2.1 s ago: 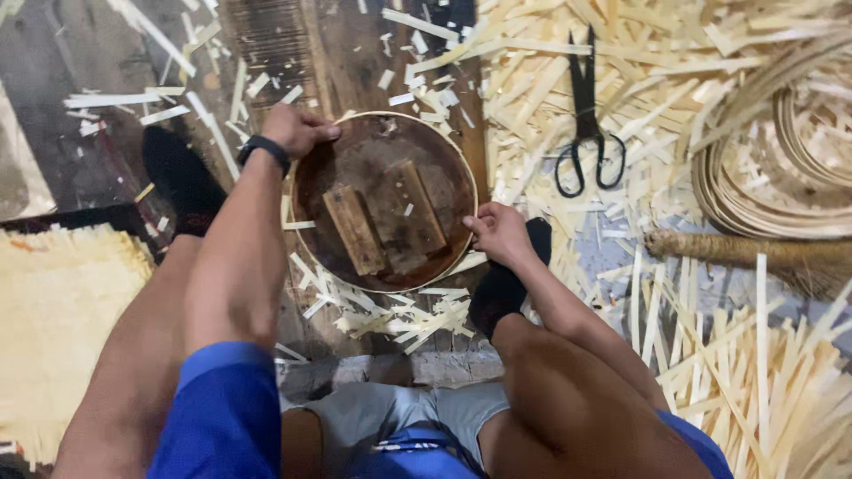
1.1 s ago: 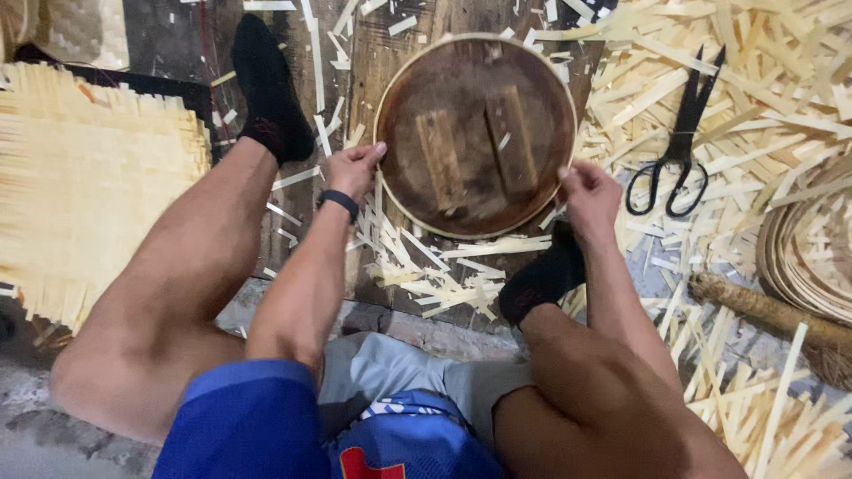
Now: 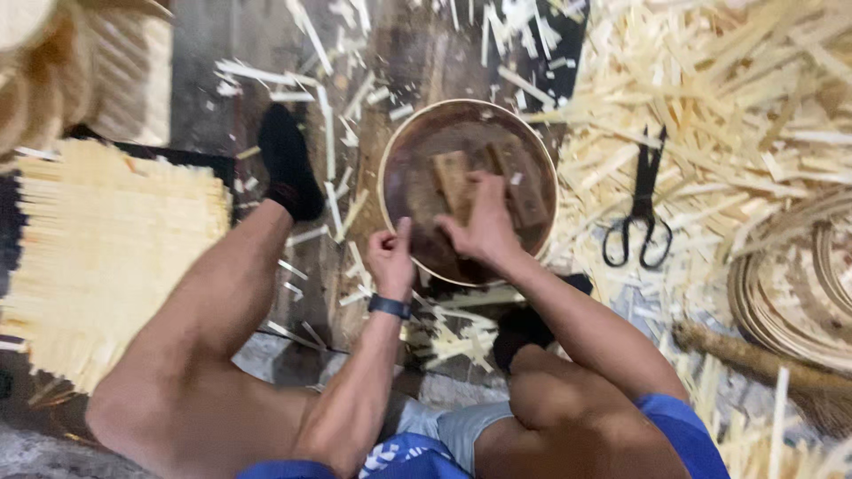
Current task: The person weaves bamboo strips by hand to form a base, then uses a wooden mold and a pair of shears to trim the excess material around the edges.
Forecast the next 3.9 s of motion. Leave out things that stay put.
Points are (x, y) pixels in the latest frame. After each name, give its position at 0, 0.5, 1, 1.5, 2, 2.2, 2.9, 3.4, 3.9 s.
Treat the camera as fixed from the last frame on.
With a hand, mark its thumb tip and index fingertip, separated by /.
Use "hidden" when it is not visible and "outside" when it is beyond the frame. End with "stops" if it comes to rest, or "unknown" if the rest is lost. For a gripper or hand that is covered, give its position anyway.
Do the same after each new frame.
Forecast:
round wooden mold: (469, 193) (514, 173) (604, 209) (679, 225) (531, 200) (516, 217) (472, 189) stops
round woven bamboo tray: (469, 193) (484, 161) (432, 186) (377, 1) hidden hidden hidden hidden hidden
woven bamboo mat: (113, 253) (113, 253) (113, 253) (113, 253) (113, 253) (123, 291) (93, 296) (146, 244) hidden
left hand: (404, 219)/(401, 232) (458, 231)/(437, 180) (349, 215)/(361, 213) (365, 101)/(367, 104) (237, 230)/(202, 210) (242, 297)/(182, 284) (75, 323)/(75, 332) (98, 307)/(92, 318) unknown
right hand: (440, 216)/(474, 169) (507, 214)/(518, 181) (644, 241)/(612, 211) (696, 261)/(680, 222) (588, 204)/(561, 176) (595, 234)/(567, 207) (535, 267)/(523, 275) (540, 263)/(530, 270) (568, 243)/(552, 249)

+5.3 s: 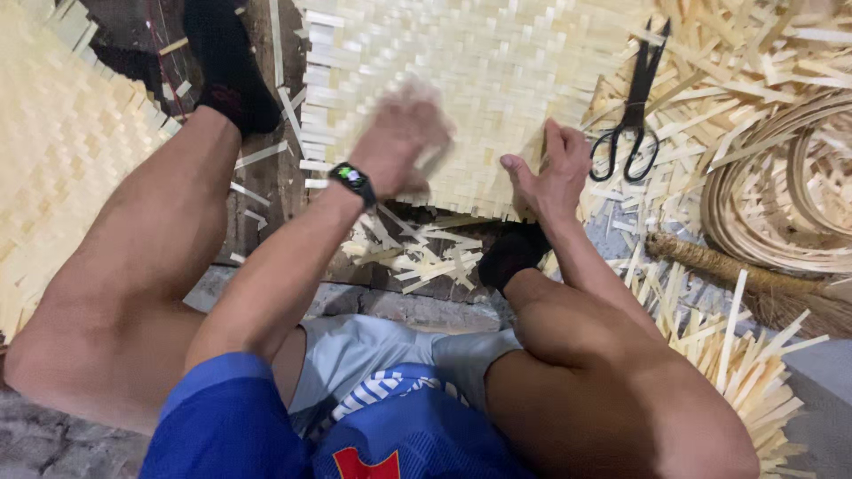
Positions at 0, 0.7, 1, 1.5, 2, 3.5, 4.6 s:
woven bamboo mat: (453, 93) (463, 64) (451, 63) (455, 44) (455, 63) stops
thin bamboo hoop: hidden hidden hidden outside hidden (441, 39) (442, 80)
left hand: (415, 174)/(431, 131) (434, 189)/(460, 152) (439, 193)/(463, 151) (439, 195)/(460, 151) (568, 178)/(588, 86) (285, 44)/(284, 17) (345, 90)/(337, 78)
right hand: (501, 160)/(549, 123) (545, 156)/(589, 128) (737, 199)/(765, 198) (809, 219)/(809, 221) outside (574, 72)/(590, 31) (544, 87)/(548, 84)

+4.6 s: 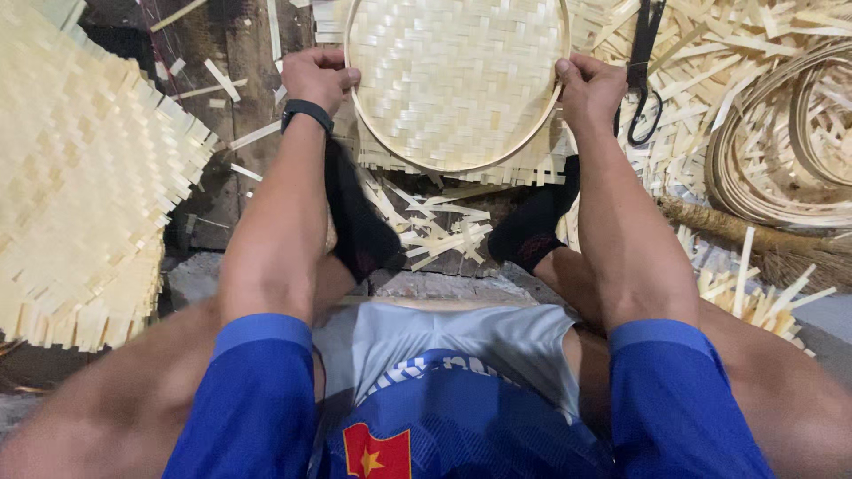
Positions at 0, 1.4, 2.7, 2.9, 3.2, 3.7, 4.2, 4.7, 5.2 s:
woven bamboo mat: (455, 67) (477, 67) (457, 77) (456, 76) (448, 64) (454, 59) (460, 74) (460, 74) (481, 46)
thin bamboo hoop: (457, 60) (480, 66) (465, 85) (458, 82) (454, 69) (460, 62) (466, 75) (463, 74) (481, 46)
left hand: (355, 73)/(346, 59) outside outside outside outside outside outside/(352, 20) outside/(364, 34) (373, 29)/(355, 29)
right hand: (562, 64)/(565, 61) (412, 167)/(416, 117) outside outside outside outside outside outside (800, 127)/(749, 156)

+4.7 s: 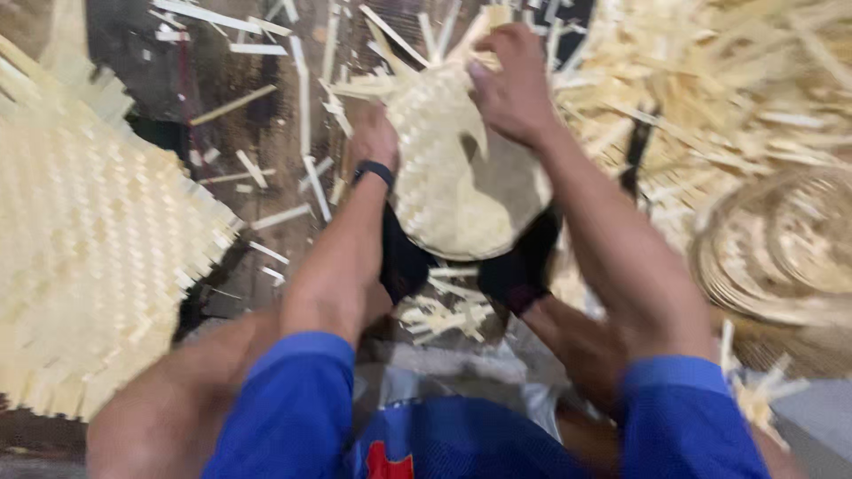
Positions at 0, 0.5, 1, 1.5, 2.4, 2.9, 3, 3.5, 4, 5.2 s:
round wooden mold: hidden hidden hidden (508, 109) (490, 124) (497, 120) (497, 120) (489, 128) (485, 131) (489, 143)
woven bamboo mat: (466, 160) (486, 139) (455, 145) (491, 149) (489, 133) (496, 128) (495, 128) (488, 135) (484, 138) (492, 150)
thin bamboo hoop: (469, 160) (486, 139) (455, 147) hidden hidden hidden hidden hidden hidden hidden
bunch of loose bamboo strips: hidden hidden hidden hidden hidden (635, 199) (620, 200) (567, 192) (593, 206) (713, 223)
left hand: (374, 95)/(379, 120) (390, 122)/(373, 121) (365, 101)/(370, 105) (332, 45)/(335, 28) (488, 209)/(500, 165) (507, 209)/(512, 161) (508, 210)/(510, 161) (508, 195)/(510, 165) (502, 186)/(506, 163) (417, 237)/(399, 225)
right hand: (473, 81)/(479, 62) (773, 244)/(731, 259) (542, 169)/(543, 183) (641, 160)/(663, 132) (589, 223)/(587, 227) (673, 196)/(662, 208) (654, 197)/(643, 203) (591, 222)/(589, 217) (631, 223)/(627, 218) (713, 220)/(712, 215)

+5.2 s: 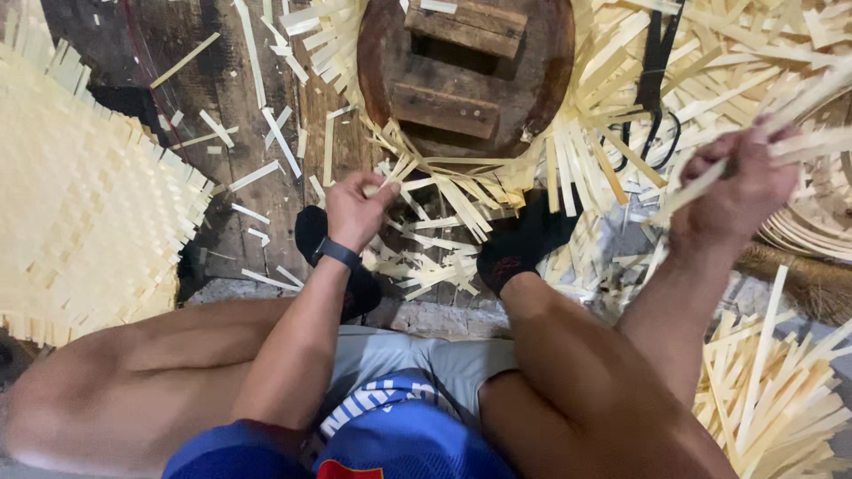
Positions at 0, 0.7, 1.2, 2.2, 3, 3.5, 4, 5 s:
round wooden mold: (466, 64) (466, 64) (466, 64) (502, 40) (475, 68) (472, 72) (475, 74) (463, 86)
woven bamboo mat: (466, 73) (466, 73) (466, 73) (494, 45) (473, 73) (471, 76) (474, 76) (462, 87)
black metal shears: (650, 88) (650, 88) (650, 88) (650, 88) (610, 120) (600, 91) (592, 59) (565, 43)
bunch of loose bamboo strips: (765, 136) (709, 100) (616, 96) hidden hidden hidden hidden hidden
left hand: (395, 185)/(377, 174) (304, 179)/(305, 185) (553, 190)/(559, 172) outside/(452, 26) (507, 131)/(508, 44) (502, 134)/(507, 48) (497, 139)/(512, 55) (445, 141)/(490, 112)
right hand: (763, 131)/(766, 124) (663, 126)/(665, 114) (596, 150)/(578, 140) (665, 242)/(681, 235) (604, 157)/(638, 155) (593, 128)/(627, 121) (612, 93)/(643, 88) (592, 83)/(623, 81)

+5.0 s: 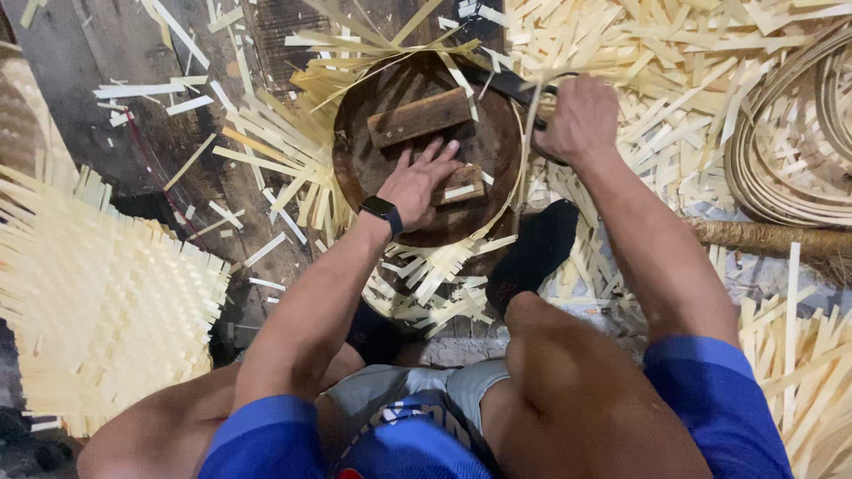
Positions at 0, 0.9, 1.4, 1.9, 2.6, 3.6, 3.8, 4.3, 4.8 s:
black metal shears: (516, 88) (540, 111) (557, 111) (527, 102) (524, 120) (524, 136) (536, 122) (531, 125) (542, 122)
left hand: (420, 200)/(455, 167) (478, 145)/(388, 130) (487, 179)/(406, 127) (468, 213)/(431, 131) (427, 216)/(444, 154) (409, 213)/(448, 187) (408, 227)/(429, 180) (459, 129)/(368, 148) (468, 149)/(377, 132)
right hand: (546, 121)/(574, 113) (544, 130)/(576, 132) (565, 142)/(605, 126) (548, 134)/(581, 125) (524, 138)/(545, 108) (534, 116)/(553, 100) (552, 146)/(574, 144) (553, 161)/(584, 169) (556, 148)/(590, 135)

